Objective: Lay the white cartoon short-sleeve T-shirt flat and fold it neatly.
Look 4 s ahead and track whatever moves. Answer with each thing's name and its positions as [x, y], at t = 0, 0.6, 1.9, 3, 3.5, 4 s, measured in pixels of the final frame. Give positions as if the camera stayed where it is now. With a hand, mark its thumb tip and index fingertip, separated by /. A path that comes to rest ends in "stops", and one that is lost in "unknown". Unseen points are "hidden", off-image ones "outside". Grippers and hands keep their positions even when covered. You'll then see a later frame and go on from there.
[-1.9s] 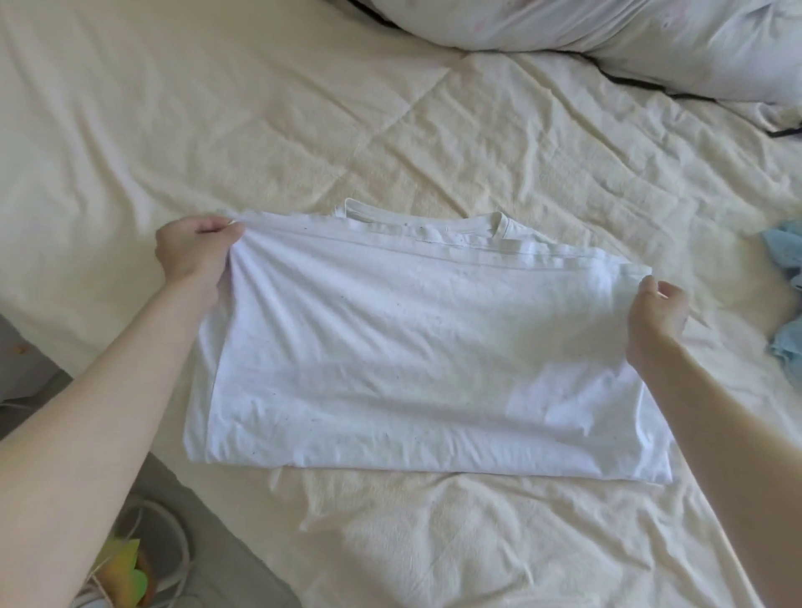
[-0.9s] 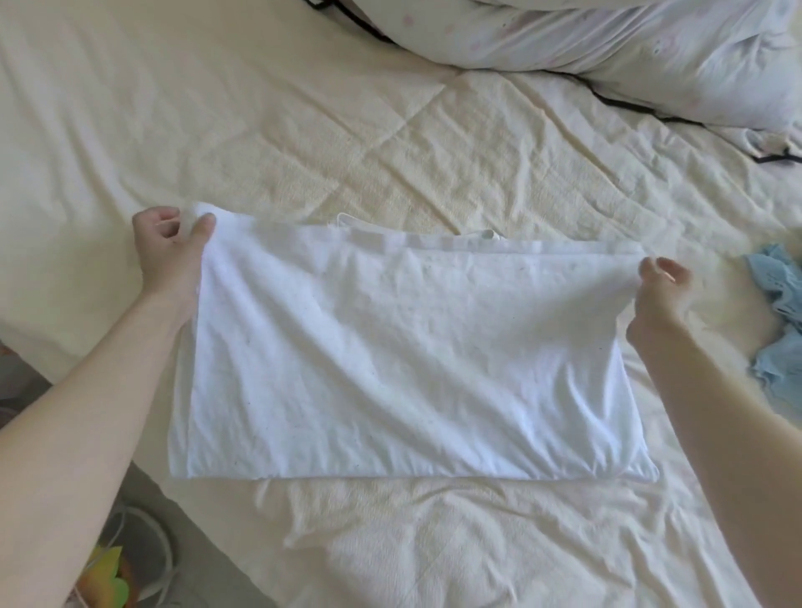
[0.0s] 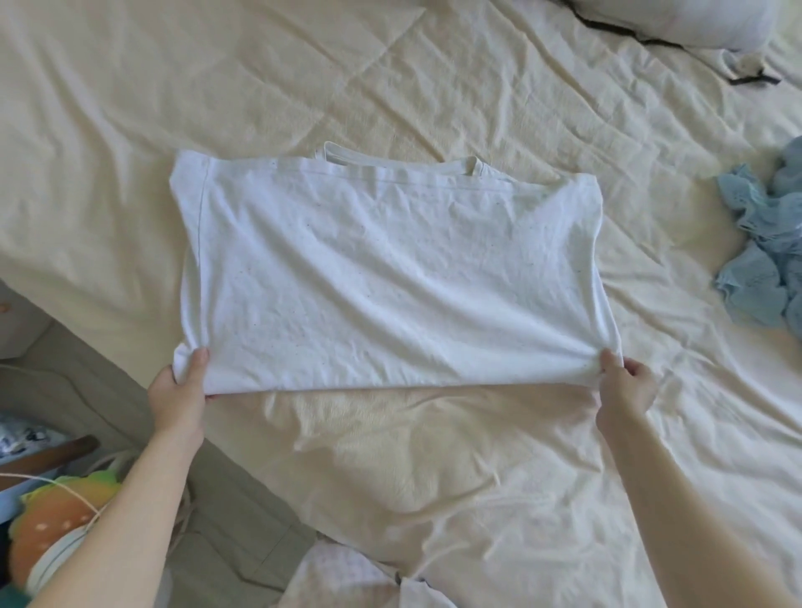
white short-sleeve T-shirt: [396, 278] [404, 278] [521, 282] [536, 351] [507, 337] [511, 340]
left hand: [202, 348]/[206, 358] [202, 368]/[211, 362] [417, 379]/[436, 356] [446, 287]/[434, 241] [479, 343]/[490, 304] [417, 301]/[400, 299]
right hand: [607, 352]/[605, 360] [382, 384]/[381, 345] [594, 367]/[597, 365] [680, 326]/[664, 322] [514, 345]/[529, 308] [602, 333]/[591, 350]

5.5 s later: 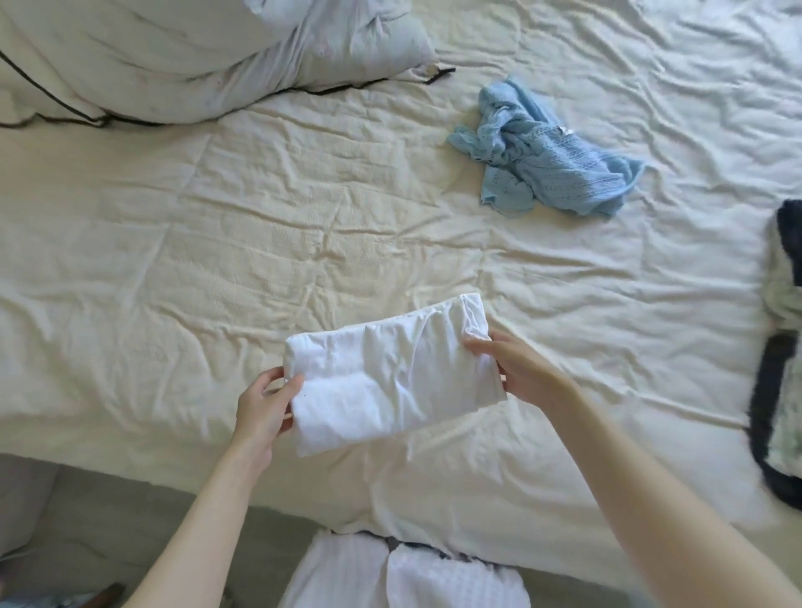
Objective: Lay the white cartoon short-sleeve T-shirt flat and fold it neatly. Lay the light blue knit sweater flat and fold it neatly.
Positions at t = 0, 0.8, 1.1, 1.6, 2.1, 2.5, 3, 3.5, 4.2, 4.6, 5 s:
white short-sleeve T-shirt: [393, 374] [750, 510] outside outside outside outside outside stops
light blue knit sweater: [541, 153] [541, 153] [541, 153] [541, 153] [541, 153] [541, 153] [541, 153] [541, 153] [541, 153] [543, 166] [561, 257]
left hand: [301, 373]/[295, 366] [661, 488]/[657, 476] [729, 484]/[731, 474] outside outside outside outside [754, 339]/[758, 303] [519, 334]/[498, 280] [521, 329]/[498, 279] [559, 346]/[540, 339]
right hand: [461, 339]/[458, 341] outside outside outside outside outside outside outside [582, 209]/[592, 172] [559, 230]/[564, 237] [571, 375]/[588, 386]

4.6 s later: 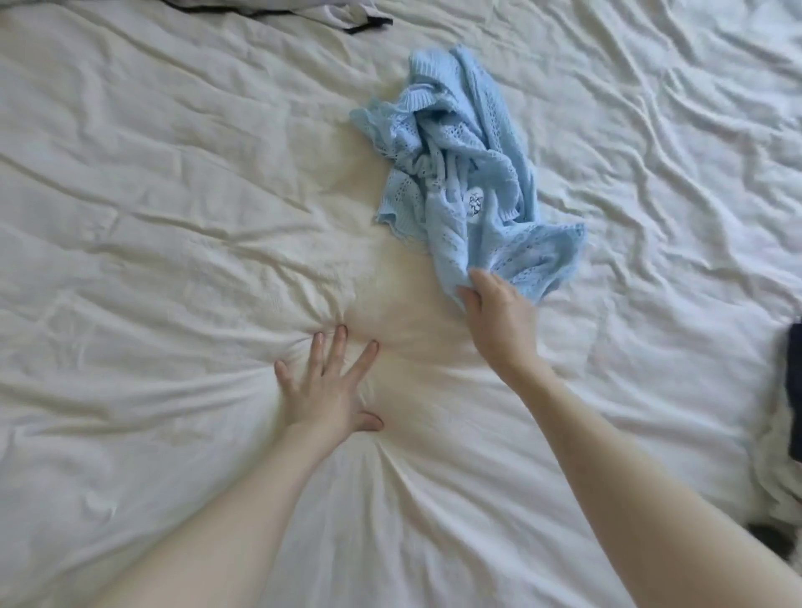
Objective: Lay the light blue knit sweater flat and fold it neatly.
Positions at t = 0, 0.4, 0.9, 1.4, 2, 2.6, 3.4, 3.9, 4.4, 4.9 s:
light blue knit sweater: [466, 182] [443, 337] [416, 473] [424, 487] hidden hidden hidden hidden hidden hidden
left hand: [387, 419]/[372, 335] [391, 495]/[380, 462] outside outside unknown
right hand: [464, 285]/[469, 297] [397, 553]/[414, 588] [497, 549]/[498, 530] [542, 525]/[527, 524] unknown

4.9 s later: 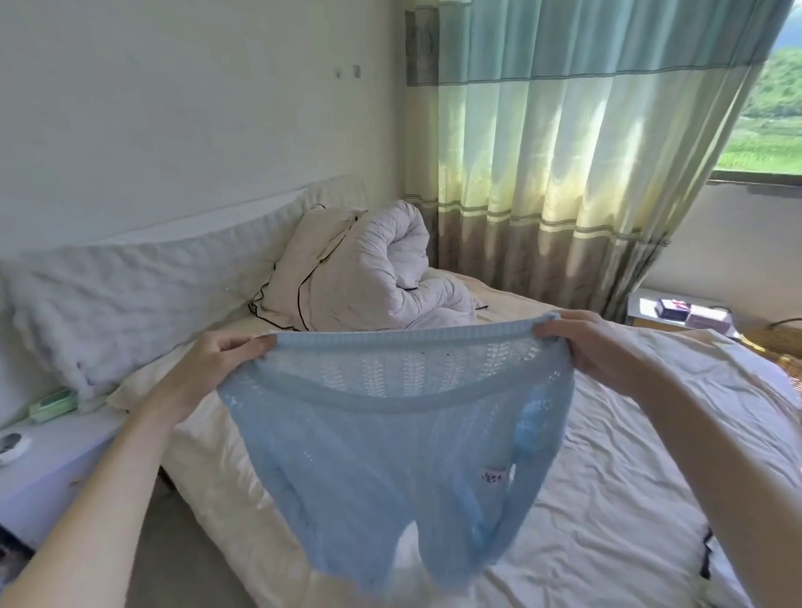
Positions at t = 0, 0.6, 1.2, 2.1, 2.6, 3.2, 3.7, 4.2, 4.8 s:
light blue knit sweater: [401, 451] [347, 529] [258, 502] [279, 407] [301, 429] [296, 435] [289, 434] [286, 424] [293, 422]
left hand: [283, 337]/[269, 361] [191, 450]/[207, 442] [68, 357]/[58, 357] [232, 316]/[226, 321] [276, 335]/[270, 326] [243, 462]/[238, 466] [203, 466]/[198, 475] [284, 495]/[296, 474] [312, 536]/[327, 503]
right hand: [526, 332]/[522, 335] [441, 380]/[438, 382] [350, 345]/[364, 346] [346, 322]/[351, 327] [362, 341]/[371, 342] [303, 447]/[319, 456] [343, 474]/[343, 472] [364, 491]/[358, 485] [375, 463]/[375, 467]

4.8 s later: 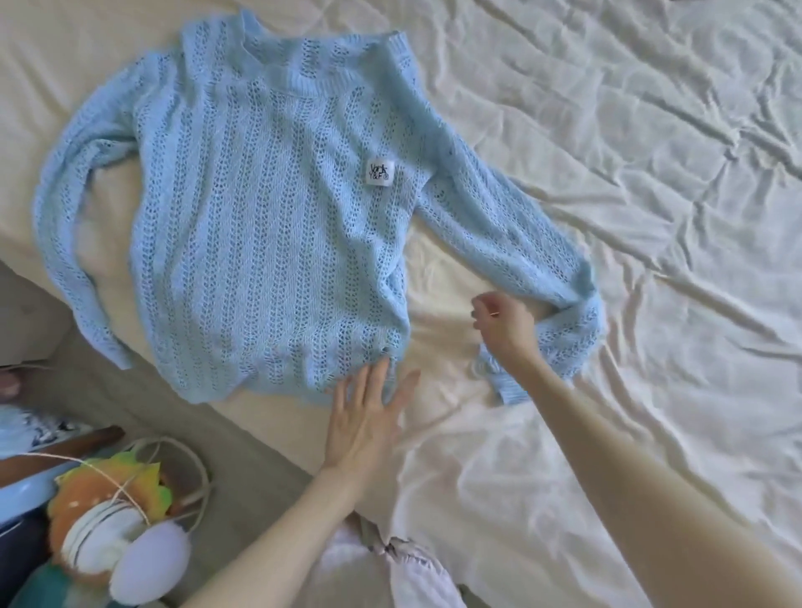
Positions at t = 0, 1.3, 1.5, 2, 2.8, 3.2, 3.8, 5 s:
light blue knit sweater: [273, 219] [308, 222] [303, 226] [300, 231] [276, 223] [210, 180] [229, 180] [280, 217]
left hand: [388, 444]/[398, 383] [452, 390]/[432, 377] [438, 431]/[434, 395] [386, 413]/[398, 369] [92, 130]/[96, 136] [7, 60]/[15, 69] [150, 64]/[146, 24] [379, 188]/[399, 158]
right hand: [481, 301]/[476, 302] [471, 172]/[481, 182] [458, 209]/[464, 212] [441, 324]/[448, 283] [150, 90]/[170, 70] [113, 127]/[134, 90] [231, 32]/[237, 17] [501, 180]/[516, 171]

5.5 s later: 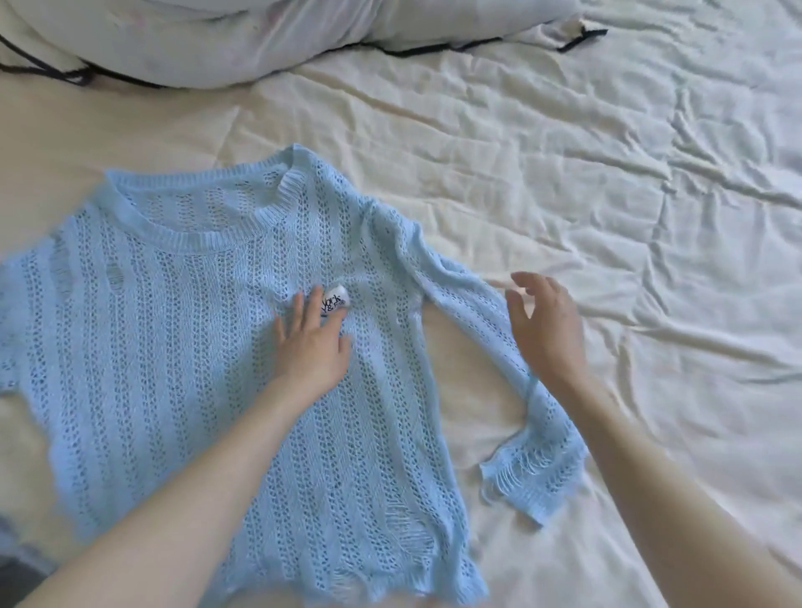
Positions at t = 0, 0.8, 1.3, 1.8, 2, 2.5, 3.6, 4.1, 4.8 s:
light blue knit sweater: [238, 382] [265, 420] [246, 398] [265, 396] [266, 392] [266, 389] [259, 374] [234, 392] [239, 390]
left hand: [345, 329]/[342, 297] [331, 468]/[360, 475] [340, 393]/[332, 351] [209, 334]/[198, 321] [319, 251]/[299, 216] [384, 179]/[362, 169] [238, 446]/[226, 442] [211, 470]/[226, 454] [139, 510]/[130, 510]
right hand: [509, 293]/[513, 278] [490, 406]/[474, 418] [387, 329]/[373, 336] [389, 315]/[373, 316] [380, 300]/[369, 313] [418, 279]/[405, 274] [277, 437]/[274, 443] [239, 461]/[244, 468] [232, 529]/[256, 514]

